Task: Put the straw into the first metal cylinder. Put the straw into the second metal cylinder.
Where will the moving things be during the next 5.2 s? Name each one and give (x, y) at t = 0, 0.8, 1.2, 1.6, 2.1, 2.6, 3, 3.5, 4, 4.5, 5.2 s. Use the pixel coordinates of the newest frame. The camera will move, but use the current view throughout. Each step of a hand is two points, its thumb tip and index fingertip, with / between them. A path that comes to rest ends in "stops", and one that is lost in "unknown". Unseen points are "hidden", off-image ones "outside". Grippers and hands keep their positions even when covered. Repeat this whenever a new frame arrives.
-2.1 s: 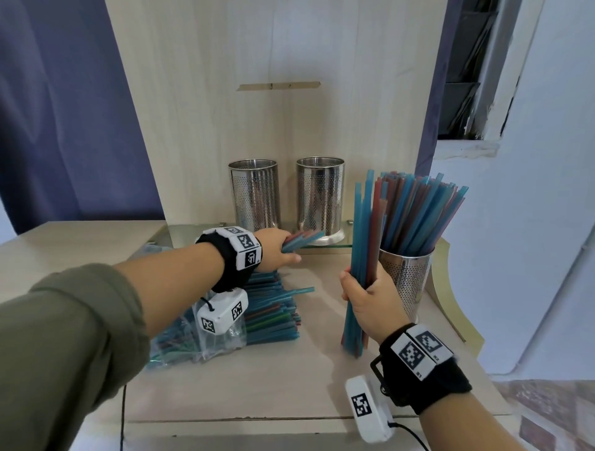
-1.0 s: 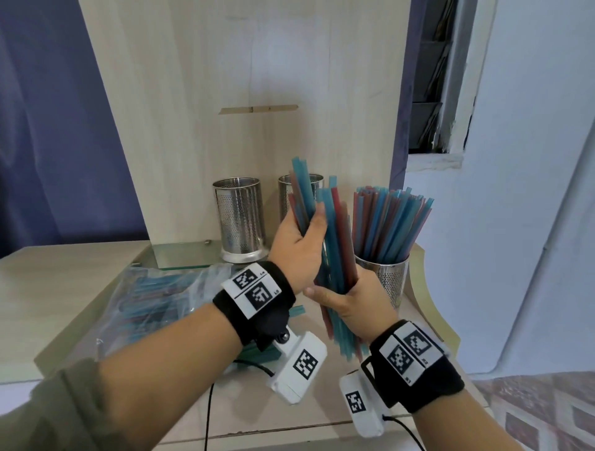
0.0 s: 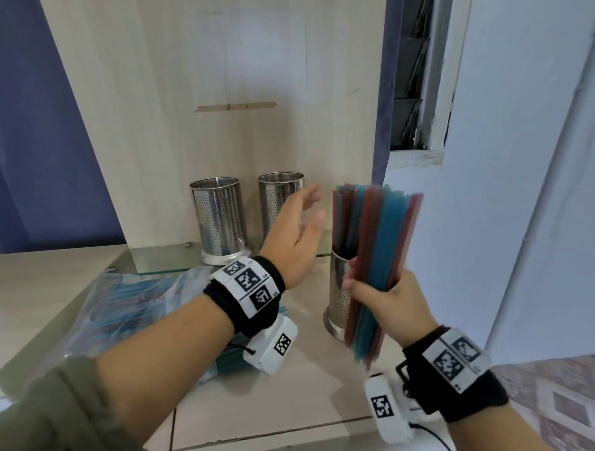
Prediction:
perforated metal cylinder: (342, 296) (355, 299) (350, 299) (350, 302) (353, 301) (352, 302) (350, 303) (339, 307) (343, 206) (347, 210) (347, 203)
perforated metal cylinder: (277, 203) (277, 203) (277, 203) (277, 203) (277, 203) (277, 203) (277, 203) (277, 203) (277, 203) (277, 203) (250, 219)
bunch of blue and red straws: (379, 272) (411, 165) (393, 187) (366, 204) (365, 232) (359, 243) (351, 159) stops
left hand: (325, 213)/(317, 185) (375, 283)/(342, 233) (374, 285)/(334, 226) (367, 284)/(331, 222) (372, 284)/(337, 229) (371, 284)/(337, 226) (319, 288)/(294, 225) (208, 363)/(204, 277) (210, 368)/(210, 285) stops
right hand: (345, 279)/(351, 271) (363, 178)/(371, 170) (353, 193)/(354, 189) (329, 219)/(382, 173) (346, 184)/(354, 137) (345, 214)/(339, 174) (342, 288)/(368, 231) (328, 294)/(365, 246) (329, 189)/(376, 150) (336, 195)/(377, 168) (264, 202)/(302, 169)

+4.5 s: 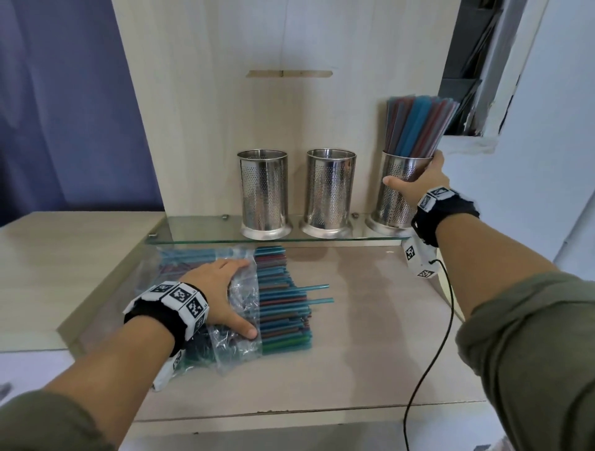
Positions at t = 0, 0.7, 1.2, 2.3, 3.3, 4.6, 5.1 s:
perforated metal cylinder: (399, 193) (413, 186) stops
perforated metal cylinder: (329, 192) (327, 192) (396, 251) (391, 281) (395, 281) (415, 268) (415, 268)
bunch of mostly blue straws: hidden hidden hidden hidden (321, 202) (375, 272) (374, 278)
left hand: (259, 336)/(253, 259) (257, 336)/(252, 259) (254, 339)/(251, 261) (278, 302)/(269, 276) (343, 204)/(329, 202) (311, 255)/(306, 240) (274, 313)/(265, 289)
right hand: (387, 177)/(433, 152) (314, 178)/(353, 146) (388, 249)/(424, 195) (381, 281)/(411, 227) (387, 281)/(411, 226) (343, 275)/(353, 282) (343, 280)/(352, 288)

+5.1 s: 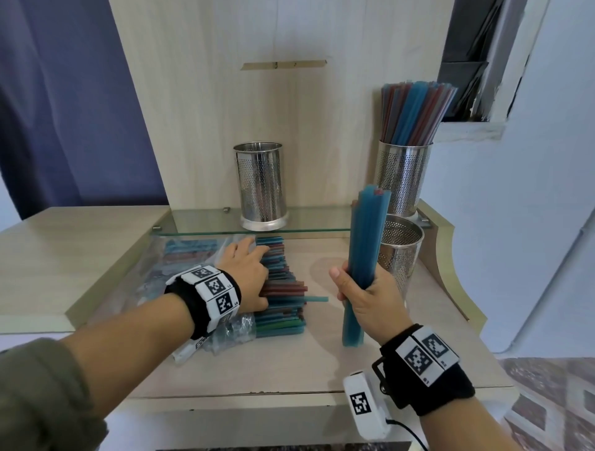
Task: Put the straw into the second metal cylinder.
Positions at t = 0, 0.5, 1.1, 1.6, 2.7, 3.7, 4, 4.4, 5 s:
perforated metal cylinder: (399, 256) (399, 256) (399, 256) (399, 256) (399, 256) (383, 278) (382, 282) (381, 290) (382, 287)
bunch of mostly blue straws: (363, 266) (374, 268) (376, 268) (368, 269) (361, 262) (411, 191) (406, 210) (398, 223) (394, 224)
left hand: (269, 302)/(262, 279) (288, 256)/(286, 243) (292, 146)/(284, 152) (345, 181)/(347, 201) (344, 162)/(368, 143) (397, 267)/(375, 217) (396, 272)/(377, 218) (392, 276)/(376, 226) (333, 289)/(324, 210)
right hand: (332, 268)/(340, 276) (341, 269)/(344, 276) (340, 269)/(344, 276) (331, 277)/(336, 260) (327, 284)/(328, 280) (375, 217)/(372, 213) (374, 224)/(368, 217) (378, 205)/(365, 210) (378, 281)/(394, 221)

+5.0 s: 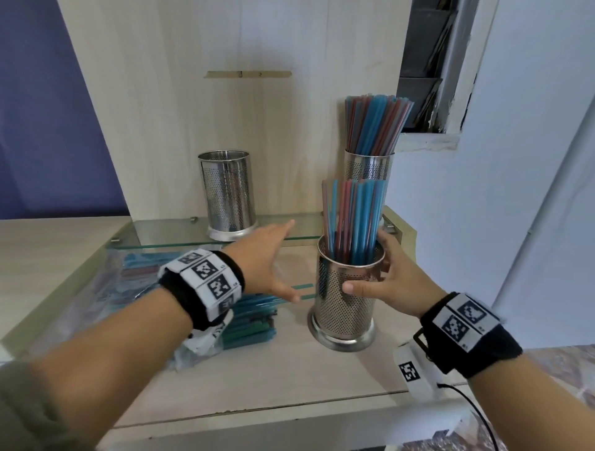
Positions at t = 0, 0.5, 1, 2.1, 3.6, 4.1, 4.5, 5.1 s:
perforated metal cylinder: (346, 296) (340, 293) (347, 286) (358, 281) stops
bunch of blue, green and red straws: hidden hidden hidden (217, 168) (323, 266) (334, 268) stops
left hand: (301, 299)/(291, 219) (254, 308)/(239, 278) (242, 305)/(236, 286) (240, 116)/(235, 123) (239, 326)/(228, 299) (258, 290)/(251, 272) (272, 245)/(262, 245) (219, 92)/(219, 112)
right hand: (344, 288)/(359, 229) (338, 284)/(359, 228) (345, 277)/(370, 225) (333, 244)/(383, 177) (299, 276)/(303, 280) (309, 277)/(311, 284) (311, 279)/(314, 285) (306, 276)/(307, 278)

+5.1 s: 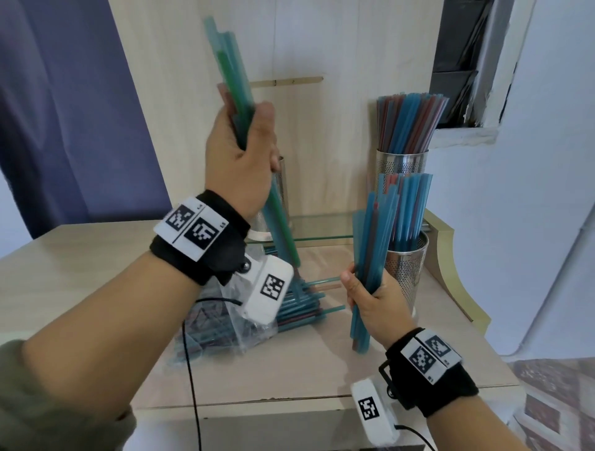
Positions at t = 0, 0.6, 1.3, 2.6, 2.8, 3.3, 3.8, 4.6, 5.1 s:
perforated metal cylinder: (405, 273) (405, 273) (405, 273) (405, 273) (405, 273) (405, 273) (405, 273) (393, 279) (390, 281)
bunch of blue, green and red straws: (368, 267) (357, 266) (351, 272) (377, 271) (378, 268) (360, 278) (441, 231) (416, 172) (402, 195)
left hand: (267, 103)/(267, 121) (345, 199)/(349, 205) (326, 182)/(338, 157) (317, 250)/(307, 252) (328, 189)/(325, 188) (346, 184)/(368, 187) (355, 194)/(351, 174) (404, 275)/(374, 220) (408, 277)/(371, 222)
right hand: (344, 273)/(345, 275) (317, 286)/(332, 276) (324, 284)/(327, 279) (349, 278)/(351, 272) (349, 278)/(352, 273) (330, 295)/(335, 273) (382, 257)/(392, 244) (374, 203)/(376, 200) (376, 198)/(399, 173)

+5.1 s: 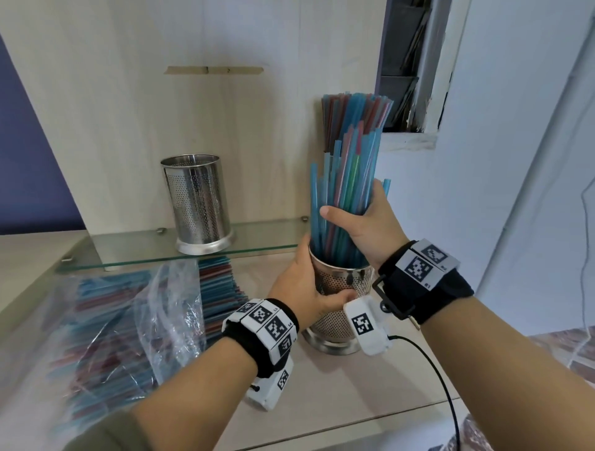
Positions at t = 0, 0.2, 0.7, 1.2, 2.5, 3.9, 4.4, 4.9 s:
perforated metal cylinder: (337, 305) (337, 306) (339, 306) (337, 309) (321, 303) (342, 295) stops
bunch of blue, green and red straws: (345, 210) (339, 216) (342, 225) (340, 229) (327, 258) stops
left hand: (357, 292)/(318, 231) (356, 292)/(318, 230) (353, 295)/(318, 231) (350, 297)/(320, 233) (222, 341)/(216, 281) (257, 320)/(259, 292) (236, 319)/(231, 314) (226, 359)/(203, 314)
right hand: (321, 207)/(345, 179) (318, 185)/(372, 138) (316, 191)/(327, 125) (315, 174)/(313, 162) (313, 283)/(341, 233) (333, 278)/(368, 233) stops

